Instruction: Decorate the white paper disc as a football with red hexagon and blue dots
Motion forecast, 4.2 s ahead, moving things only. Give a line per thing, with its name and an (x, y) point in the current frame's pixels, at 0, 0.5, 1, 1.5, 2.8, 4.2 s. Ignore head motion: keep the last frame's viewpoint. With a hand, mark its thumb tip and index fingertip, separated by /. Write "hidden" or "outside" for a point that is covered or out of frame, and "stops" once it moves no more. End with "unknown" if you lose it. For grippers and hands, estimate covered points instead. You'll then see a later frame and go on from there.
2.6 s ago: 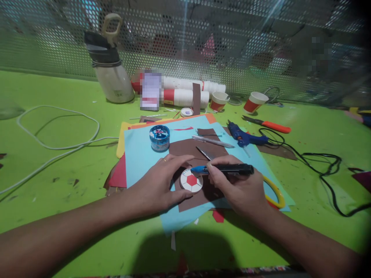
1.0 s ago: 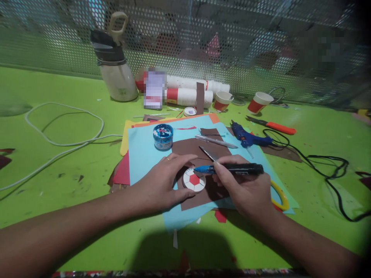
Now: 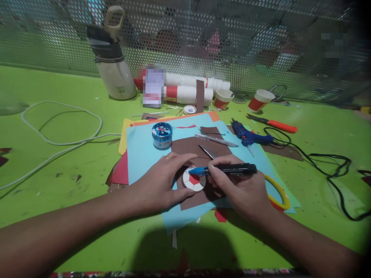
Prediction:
blue and black paint brush pen: (223, 169) (222, 170) (221, 169) (230, 165) (223, 168) (225, 167)
right hand: (211, 168)/(210, 170) (209, 169)/(208, 170) (207, 169)/(208, 170) (216, 161)/(217, 166) (207, 169)/(209, 169) (211, 166)/(212, 168)

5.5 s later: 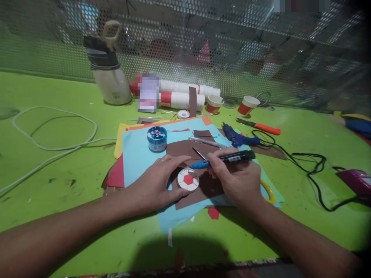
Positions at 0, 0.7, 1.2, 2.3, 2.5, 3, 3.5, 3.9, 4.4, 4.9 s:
blue and black paint brush pen: (222, 160) (219, 164) (219, 164) (213, 168) (212, 169) (213, 172) (217, 168) (215, 168) (214, 166) (209, 166)
right hand: (207, 156)/(211, 162) (206, 160)/(205, 164) (207, 161)/(207, 166) (202, 166)/(201, 169) (200, 170)/(200, 172) (197, 172)/(199, 174) (203, 165)/(204, 169) (202, 166)/(203, 170) (200, 165)/(203, 169) (193, 166)/(200, 172)

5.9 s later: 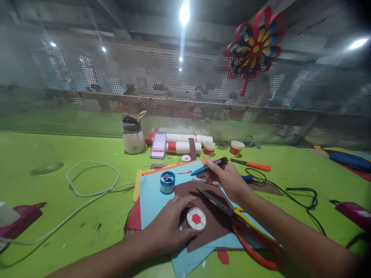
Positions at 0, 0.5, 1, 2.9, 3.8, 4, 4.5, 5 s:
blue and black paint brush pen: (209, 167) (175, 170) stops
cream water bottle body: (134, 142) (134, 142) (134, 142) hidden (102, 261) (108, 269) outside outside
grey bottle lid with loop handle and straw: (131, 124) (131, 124) (131, 124) hidden (76, 219) (85, 224) (55, 242) (17, 272)
left hand: (194, 233)/(197, 200) (187, 232)/(196, 202) (181, 203)/(180, 207) unknown
right hand: (205, 160)/(206, 170) (174, 165)/(173, 166) (208, 169)/(207, 176) (214, 175)/(213, 183) (43, 241)/(75, 205) (56, 245)/(78, 206) (72, 244)/(66, 199) (29, 255)/(56, 217)

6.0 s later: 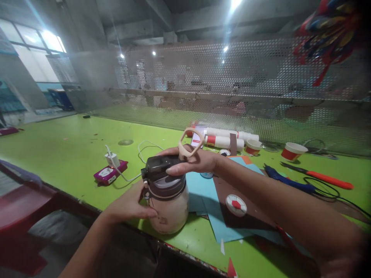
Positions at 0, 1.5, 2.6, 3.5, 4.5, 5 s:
cream water bottle body: (168, 210) (172, 194) (177, 171) (186, 161) (191, 160) (192, 160)
grey bottle lid with loop handle and straw: (165, 173) (259, 105) (236, 127) hidden (269, 115) (272, 115)
left hand: (161, 212)/(164, 182) (176, 205)/(153, 168) (180, 181)/(168, 147) (186, 171)/(184, 142) (188, 171)/(192, 142) (190, 168)/(192, 143)
right hand: (168, 176)/(151, 162) (279, 90)/(274, 91) (241, 122)/(238, 117) unknown

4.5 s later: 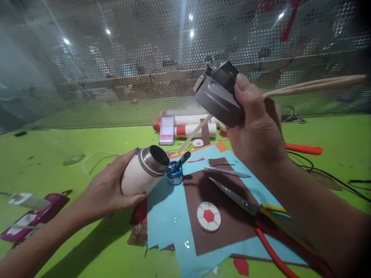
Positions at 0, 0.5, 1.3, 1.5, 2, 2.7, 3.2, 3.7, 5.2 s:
cream water bottle body: (143, 174) (146, 173) (141, 169) (140, 167) (129, 172) (104, 215) (105, 219) (122, 225) (108, 213)
grey bottle lid with loop handle and straw: (221, 93) (225, 92) (221, 94) (220, 87) (114, 108) (46, 177) (97, 161) (43, 208) (42, 177)
left hand: (142, 189)/(140, 150) (144, 186)/(141, 150) (141, 186)/(133, 147) (142, 186)/(129, 145) (137, 188)/(104, 145) (113, 219)/(68, 181) (115, 221)/(56, 189) (129, 229)/(86, 185) (114, 219)/(73, 183)
right hand: (241, 78)/(224, 89) (243, 77)/(231, 84) (240, 79)/(232, 84) (236, 66)/(228, 72) (98, 88)/(117, 87) (31, 201)/(61, 175) (84, 142)/(110, 134) unknown

